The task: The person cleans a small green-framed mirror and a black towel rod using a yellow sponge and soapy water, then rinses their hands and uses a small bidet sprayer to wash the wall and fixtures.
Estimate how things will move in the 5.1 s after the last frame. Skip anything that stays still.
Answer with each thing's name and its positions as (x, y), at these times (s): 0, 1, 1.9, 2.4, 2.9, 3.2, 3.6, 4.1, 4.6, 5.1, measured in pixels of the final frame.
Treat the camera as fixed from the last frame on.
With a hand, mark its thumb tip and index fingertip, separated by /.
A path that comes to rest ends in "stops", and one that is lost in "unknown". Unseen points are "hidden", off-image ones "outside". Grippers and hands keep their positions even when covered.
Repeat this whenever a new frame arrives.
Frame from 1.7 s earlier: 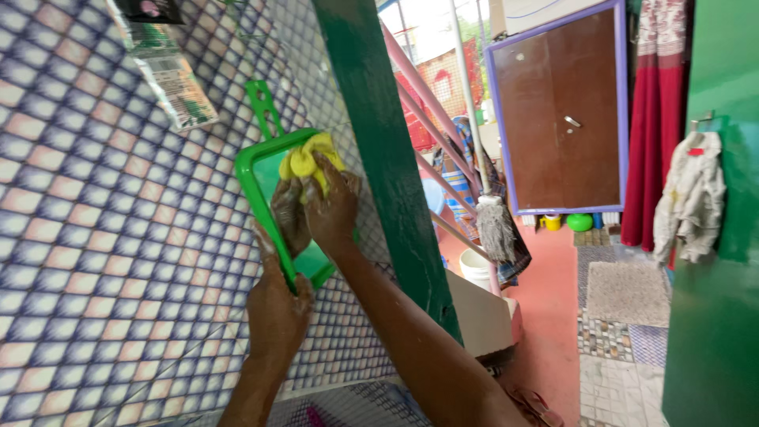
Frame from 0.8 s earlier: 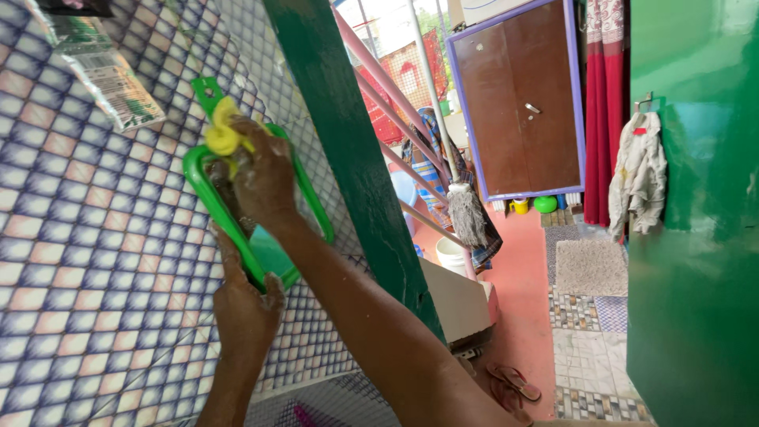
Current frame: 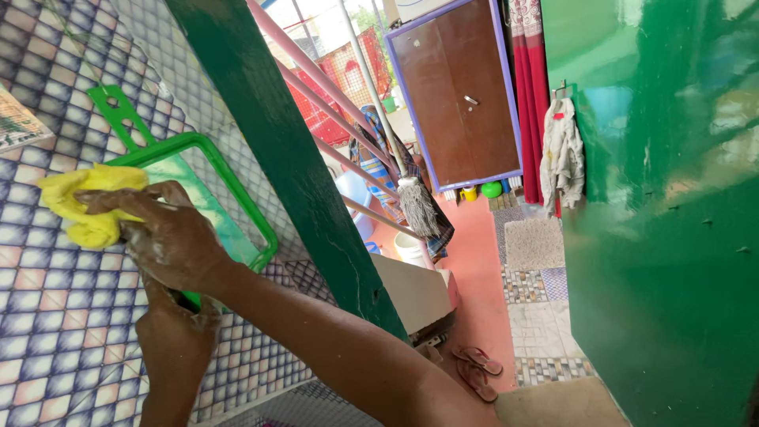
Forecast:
yellow sponge: (93, 202) (167, 249) (244, 230) (161, 133) (229, 119) (222, 135) (211, 97) (194, 90) (185, 119) (210, 147)
small green-framed mirror: (190, 219) (183, 205) (184, 221) (177, 226) (177, 229) (185, 241) (183, 211) (180, 236) (170, 228) (163, 225)
left hand: (212, 294)/(148, 258) (125, 191)/(113, 144) (125, 201)/(116, 156) (139, 219)/(67, 167) (132, 225)/(80, 164) (181, 223)/(167, 175) (229, 203)/(211, 167) (272, 218)/(237, 185) (267, 239)/(241, 200) (282, 257)/(252, 216)
right hand: (132, 234)/(108, 209) (200, 268)/(159, 261) (252, 249)/(223, 224) (192, 165)/(159, 124) (233, 169)/(204, 135) (240, 168)/(208, 145) (238, 134)/(203, 113) (222, 136)/(193, 121) (215, 161)/(199, 153) (239, 182)/(219, 170)

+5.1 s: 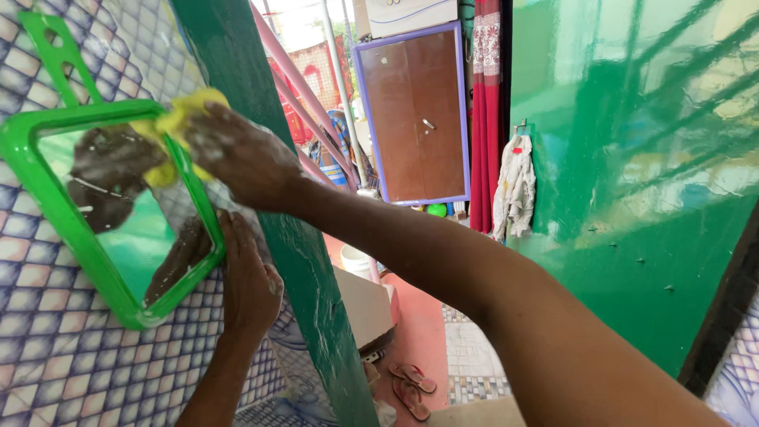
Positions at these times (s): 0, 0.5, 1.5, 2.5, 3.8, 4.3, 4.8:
yellow sponge: (193, 125) (213, 158) (234, 187) (247, 246) (168, 176) (132, 171) (185, 161)
small green-framed mirror: (121, 208) (125, 198) (152, 206) (124, 175) (140, 191) (153, 202) (152, 190)
left hand: (259, 260)/(232, 210) (264, 269)/(245, 243) (220, 255)/(228, 249) (218, 247)/(235, 257) (81, 184)/(54, 102) (71, 169)/(77, 108) (70, 148)/(85, 100)
right hand: (223, 169)/(200, 153) (237, 194)/(212, 176) (250, 230)/(227, 206) (266, 268)/(242, 257) (151, 191)/(153, 153) (133, 187)/(135, 149) (168, 183)/(174, 144)

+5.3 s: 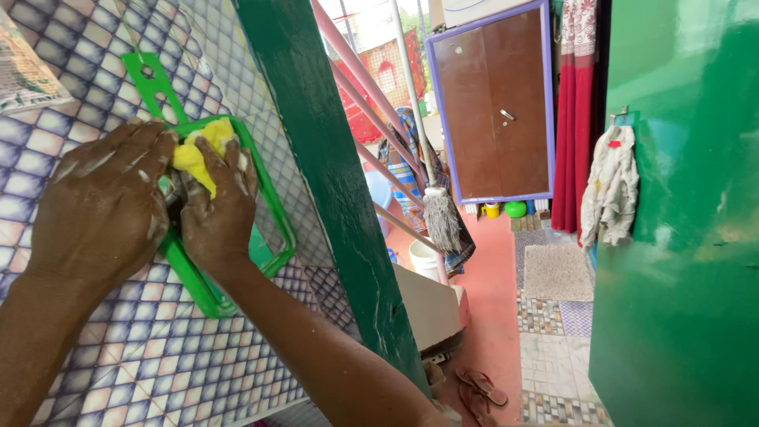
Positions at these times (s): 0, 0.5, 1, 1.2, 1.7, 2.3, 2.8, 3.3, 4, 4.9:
yellow sponge: (204, 152) (188, 215) (225, 245) (188, 231) (257, 211) (208, 148) (170, 88) (170, 107) (131, 93) (179, 128)
small green-framed mirror: (222, 216) (214, 204) (209, 208) (211, 204) (214, 212) (228, 209) (225, 215) (223, 223) (209, 222) (218, 221)
left hand: (148, 184)/(162, 136) (161, 235)/(160, 109) (154, 234)/(162, 106) (144, 231)/(161, 105) (181, 230)/(168, 128) (177, 182)/(176, 125) (196, 182)/(167, 113) (183, 182)/(145, 121) (183, 188)/(139, 127) (189, 203)/(137, 118)
right hand: (197, 186)/(199, 146) (224, 231)/(188, 192) (226, 271)/(217, 233) (195, 266)/(197, 224) (262, 241)/(262, 205) (225, 181)/(209, 136) (205, 126)/(180, 83) (200, 117)/(156, 99) (174, 119)/(133, 95) (209, 155)/(185, 116)

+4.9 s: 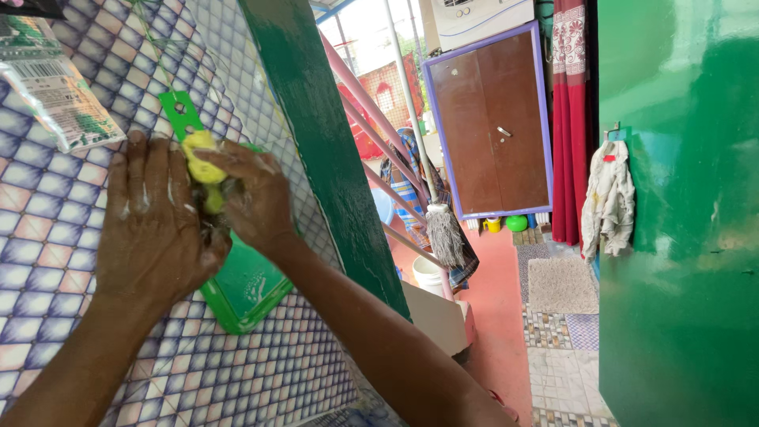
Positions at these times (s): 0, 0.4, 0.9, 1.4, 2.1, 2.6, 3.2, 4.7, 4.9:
yellow sponge: (204, 158) (222, 176) (217, 249) (257, 255) (213, 278) (204, 287) (181, 258) (190, 268) (270, 237)
small green-framed mirror: (240, 241) (243, 240) (247, 236) (236, 219) (230, 227) (230, 224) (235, 234) (235, 222) (233, 233)
left hand: (213, 226)/(170, 151) (207, 272)/(187, 151) (209, 244)/(191, 152) (218, 216)/(201, 153) (201, 212)/(194, 156) (185, 182)/(198, 156) (213, 169)/(201, 156) (184, 170)/(215, 125) (195, 178)/(198, 155)
right hand: (230, 181)/(210, 147) (242, 213)/(218, 178) (249, 283)/(227, 264) (285, 276)/(269, 253) (235, 311)/(209, 295) (211, 305)/(189, 288) (189, 279)/(181, 253) (207, 280)/(186, 261) (261, 251)/(252, 224)

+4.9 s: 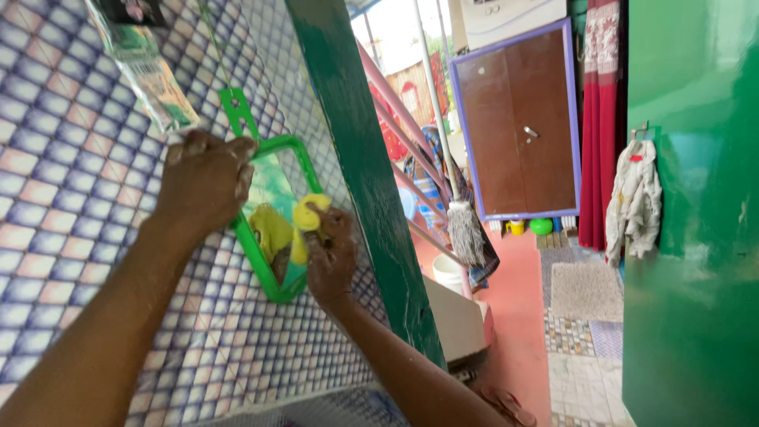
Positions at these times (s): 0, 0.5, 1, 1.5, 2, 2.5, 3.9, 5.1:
yellow sponge: (310, 222) (276, 151) (324, 166) (321, 228) (323, 232) (336, 256) (276, 187) (281, 311)
small green-framed mirror: (277, 217) (289, 232) (282, 229) (273, 225) (273, 223) (275, 216) (281, 228) (285, 209)
left hand: (248, 167)/(250, 146) (250, 185)/(255, 156) (242, 180)/(251, 159) (233, 183)/(249, 157) (231, 179)/(249, 159) (230, 181)/(246, 157) (241, 185)/(252, 156) (305, 253)/(291, 248)
right hand: (301, 234)/(295, 209) (289, 177)/(279, 141) (320, 190)/(322, 161) (319, 233)/(326, 211) (322, 240)/(326, 221) (331, 260)/(326, 257) (290, 213)/(274, 179) (275, 319)/(284, 283)

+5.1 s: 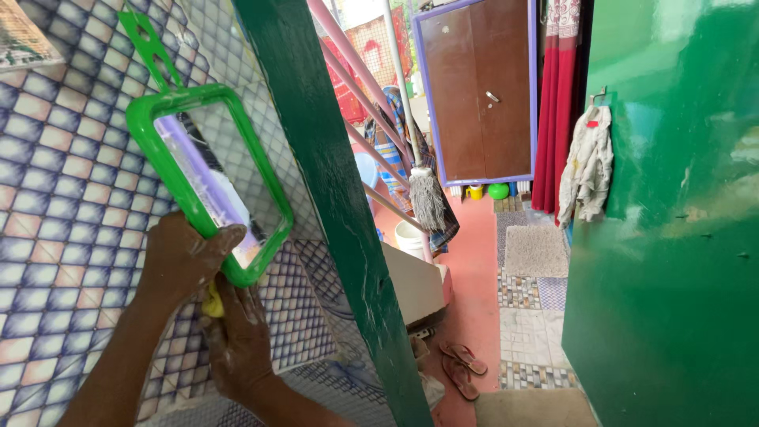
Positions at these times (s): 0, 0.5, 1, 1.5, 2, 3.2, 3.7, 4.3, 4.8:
yellow sponge: (213, 300) (203, 241) (194, 187) (187, 161) (180, 130) hidden (199, 299) (139, 212) (96, 292)
small green-framed mirror: (211, 180) (197, 186) (242, 193) (215, 186) (258, 182) (207, 201) (215, 199) (222, 185) (211, 186)
left hand: (241, 231)/(224, 227) (188, 180)/(161, 169) (160, 202)/(166, 154) (142, 247)/(157, 194) (113, 234)/(107, 176) (163, 229)/(151, 203) (159, 258)/(152, 223) (129, 241)/(130, 205) (80, 189)/(80, 169)
right hand: (206, 309)/(216, 268) (164, 227)/(162, 208) (175, 182)/(199, 164) (171, 196)/(193, 186) (151, 143)/(187, 117) (211, 268)/(230, 240) (199, 312)/(215, 273) (128, 291)/(142, 226) (94, 313)/(75, 273)

